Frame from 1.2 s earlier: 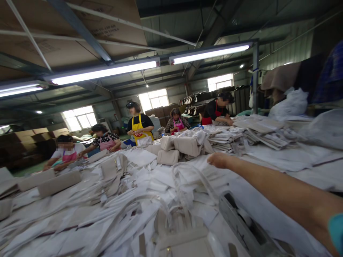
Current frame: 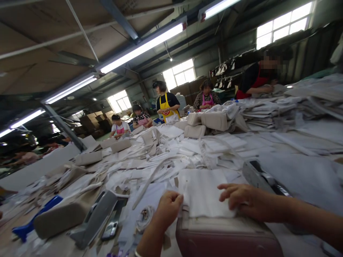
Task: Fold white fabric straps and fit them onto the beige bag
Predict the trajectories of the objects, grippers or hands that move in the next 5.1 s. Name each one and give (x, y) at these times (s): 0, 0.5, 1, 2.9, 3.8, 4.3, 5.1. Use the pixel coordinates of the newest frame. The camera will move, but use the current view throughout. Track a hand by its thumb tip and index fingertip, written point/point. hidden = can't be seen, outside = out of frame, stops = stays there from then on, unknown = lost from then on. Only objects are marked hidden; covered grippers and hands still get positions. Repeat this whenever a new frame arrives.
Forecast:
beige bag: (220, 227) (219, 225) (219, 223) (224, 234) stops
white foam sheet: (206, 193) (216, 214) stops
foam-wrapped folded strap end: (183, 196) (184, 194) (182, 192) (188, 216) (189, 210) (192, 203) hidden
left hand: (183, 196)/(182, 202) (186, 196)/(182, 201) (180, 192)/(180, 197) (185, 198)/(182, 212) (190, 194)/(197, 207) (197, 198)/(199, 214) unknown
right hand: (237, 208)/(228, 209) (235, 197)/(237, 183) (252, 200)/(252, 200) unknown

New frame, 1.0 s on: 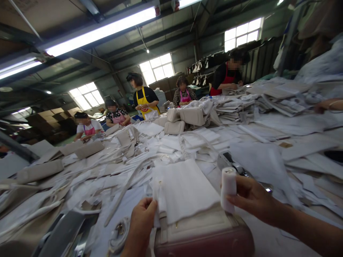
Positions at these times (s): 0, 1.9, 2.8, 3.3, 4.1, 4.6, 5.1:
beige bag: (198, 225) (204, 234) stops
foam-wrapped folded strap end: (161, 198) (167, 226) (167, 221) (171, 213) hidden hidden (178, 207)
foam-wrapped folded strap end: (228, 189) hidden hidden hidden hidden (225, 210) (225, 210)
left hand: (158, 200)/(159, 204) (164, 205)/(160, 223) (167, 203)/(176, 216) (175, 205)/(178, 222) unknown

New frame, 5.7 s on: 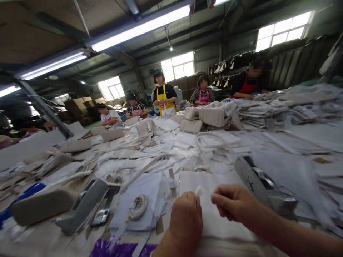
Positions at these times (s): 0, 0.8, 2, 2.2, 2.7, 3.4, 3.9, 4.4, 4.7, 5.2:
long white strap in clear sleeve: (145, 168) (145, 168) (145, 168) (145, 168) (145, 168) (145, 168) (165, 147) (156, 137) (171, 152) (174, 160)
foam-wrapped folded strap end: (198, 194) (199, 193) (193, 207) (194, 198) (179, 203) (183, 200) stops
foam-wrapped folded strap end: hidden hidden hidden hidden (229, 205) (233, 196) (233, 196) hidden hidden hidden
left hand: (194, 200)/(197, 204) (191, 201)/(195, 198) (199, 196)/(204, 200) (198, 191)/(201, 196) (183, 202)/(182, 198) (177, 163)/(177, 156) (147, 143)/(150, 143) (148, 139)/(147, 132) (172, 142)/(162, 135) (177, 169)/(178, 172)
right hand: (209, 196)/(218, 208) (200, 196)/(201, 202) (202, 199)/(194, 194) (211, 192)/(200, 181) (246, 213)/(242, 213) (189, 163)/(191, 162) (192, 162)/(193, 164) (191, 158)/(188, 155) (170, 182)/(171, 180) (175, 163)/(175, 166)

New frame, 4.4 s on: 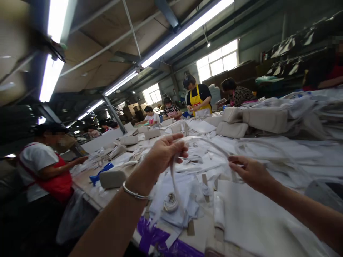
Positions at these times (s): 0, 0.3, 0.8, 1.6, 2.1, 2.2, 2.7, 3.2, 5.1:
long white strap in clear sleeve: (190, 139) (206, 155) (209, 164) (215, 177) (217, 179) (214, 179) (217, 185) (218, 184) (229, 195)
left hand: (185, 142)/(184, 135) (208, 147)/(197, 138) (213, 174)/(214, 178) (218, 192)/(219, 199) (226, 200)/(222, 204) (226, 201)/(223, 207) (225, 210)/(228, 220) (227, 212)/(224, 220) (236, 226)/(234, 232)
right hand: (229, 166)/(226, 162) (205, 186)/(206, 184) (211, 168)/(211, 171) (224, 199)/(226, 209) (227, 200)/(224, 210) (226, 202)/(223, 210) (223, 207)/(234, 216) (232, 234)/(224, 227) (232, 206)/(245, 223)

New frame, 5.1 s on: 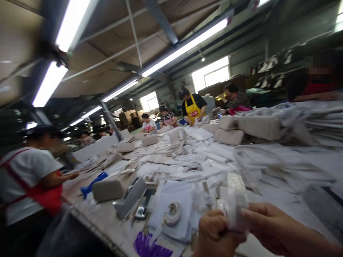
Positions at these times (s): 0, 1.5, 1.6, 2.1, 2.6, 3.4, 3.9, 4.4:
long white strap in clear sleeve: (236, 201) (236, 188) (236, 189) (242, 195) (240, 195) (241, 195) (245, 202) (243, 206)
left hand: (248, 232)/(245, 240) (246, 196)/(239, 207) (248, 200)/(241, 210) (244, 199)/(236, 213) (246, 209)/(245, 215) (244, 204)/(242, 215) (236, 211)/(239, 213) (226, 195)/(223, 196)
right hand: (243, 211)/(256, 229) (240, 214)/(240, 221) (242, 209)/(249, 221) (239, 208)/(241, 214) (242, 193)/(251, 205) (244, 207)/(250, 216) (242, 205)/(248, 212) (241, 206)/(252, 214)

